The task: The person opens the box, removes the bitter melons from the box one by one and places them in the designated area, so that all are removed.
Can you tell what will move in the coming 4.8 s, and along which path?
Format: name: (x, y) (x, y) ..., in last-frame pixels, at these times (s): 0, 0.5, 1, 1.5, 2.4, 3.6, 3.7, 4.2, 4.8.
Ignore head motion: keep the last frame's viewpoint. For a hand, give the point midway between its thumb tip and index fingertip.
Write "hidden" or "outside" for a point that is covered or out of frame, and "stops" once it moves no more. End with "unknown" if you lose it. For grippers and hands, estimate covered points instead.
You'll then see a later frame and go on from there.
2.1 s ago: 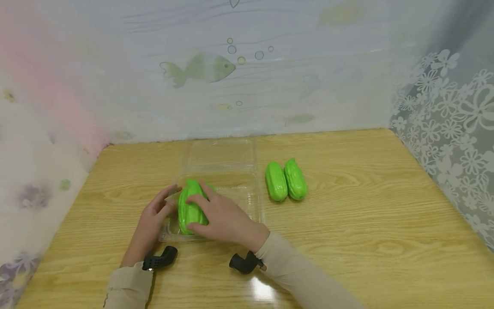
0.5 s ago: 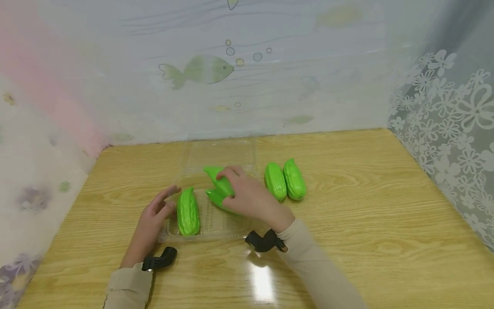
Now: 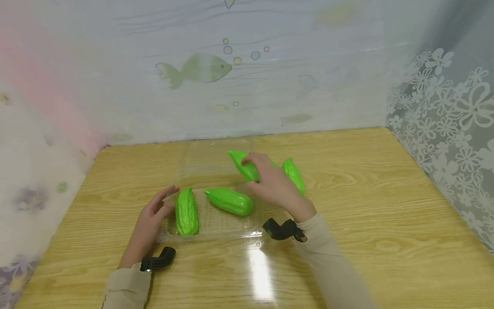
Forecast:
green bitter melon: (245, 167) (270, 168) (282, 162) (306, 155) (318, 161) (315, 166) (315, 167) (313, 171) (311, 172)
right hand: (245, 173) (266, 168) (283, 158) (307, 151) (319, 155) (313, 158) (313, 159) (308, 162) (307, 162)

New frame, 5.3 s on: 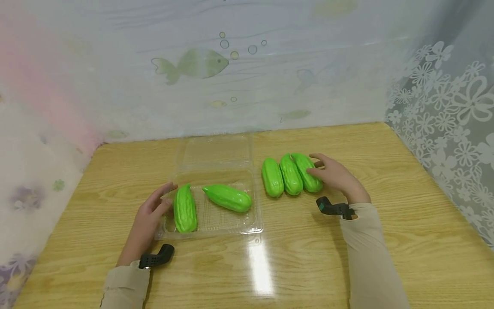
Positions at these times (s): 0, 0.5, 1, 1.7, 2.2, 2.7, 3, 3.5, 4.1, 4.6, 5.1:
right hand: (305, 161) (306, 162) (308, 157) (306, 142) (284, 145) (253, 161) (240, 168) (225, 187) (222, 192) (221, 198) (221, 199)

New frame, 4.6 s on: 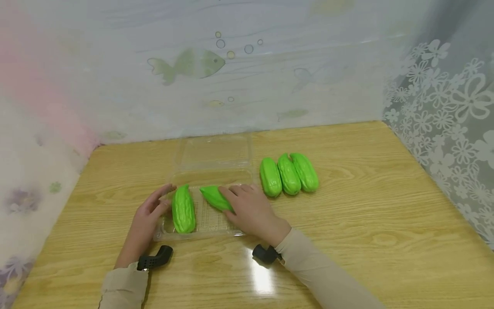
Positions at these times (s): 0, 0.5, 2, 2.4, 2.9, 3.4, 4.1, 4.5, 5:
green bitter melon: (222, 199) (220, 202) (227, 180) (231, 177) (240, 169) (248, 168) (256, 153) (264, 155) (277, 142)
left hand: (169, 193) (169, 193) (168, 193) (169, 193) (169, 192) (170, 202) (167, 190) (167, 198) (169, 182)
right hand: (219, 199) (220, 201) (225, 181) (227, 178) (237, 169) (245, 168) (252, 152) (259, 153) (273, 140)

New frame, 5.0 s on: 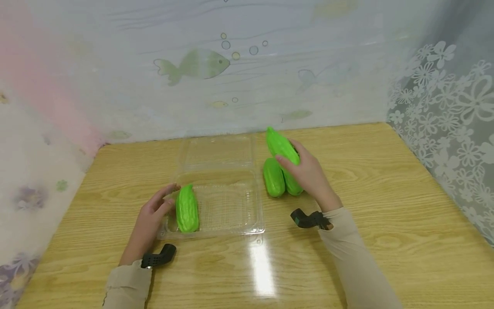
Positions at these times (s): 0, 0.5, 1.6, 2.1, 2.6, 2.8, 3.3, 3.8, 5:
green bitter melon: (283, 149) (295, 144) (305, 155) (319, 155) (328, 154) (327, 160) (326, 168) (326, 175) (327, 177)
left hand: (173, 192) (173, 192) (176, 210) stops
right hand: (279, 146) (292, 143) (303, 153) (319, 146) (328, 145) (329, 149) (324, 160) (324, 167) (323, 166)

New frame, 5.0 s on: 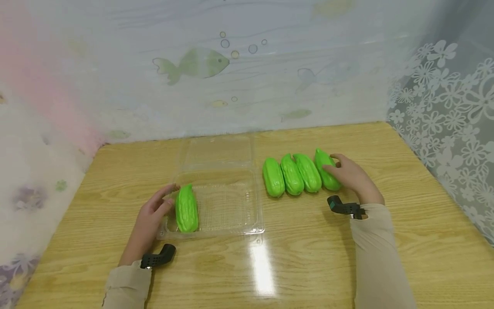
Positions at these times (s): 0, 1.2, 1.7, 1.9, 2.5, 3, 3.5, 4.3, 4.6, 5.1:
left hand: (173, 192) (173, 192) (172, 196) (172, 196) (173, 204) (174, 203) (173, 193) (173, 188) stops
right hand: (324, 159) (330, 144) (322, 139) (313, 140) (280, 156) (246, 177) (214, 178) (189, 184) (183, 198) (181, 210)

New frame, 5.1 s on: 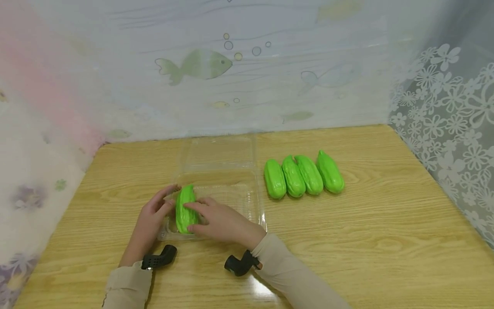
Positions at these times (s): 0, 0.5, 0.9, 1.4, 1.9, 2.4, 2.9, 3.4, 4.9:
green bitter melon: (187, 209) (189, 220) (189, 209) (189, 207) (190, 202) (188, 207) (189, 208) stops
right hand: (183, 215) (183, 229) (184, 226) (185, 225) (186, 220) (186, 223) (191, 223) (196, 222) (191, 210)

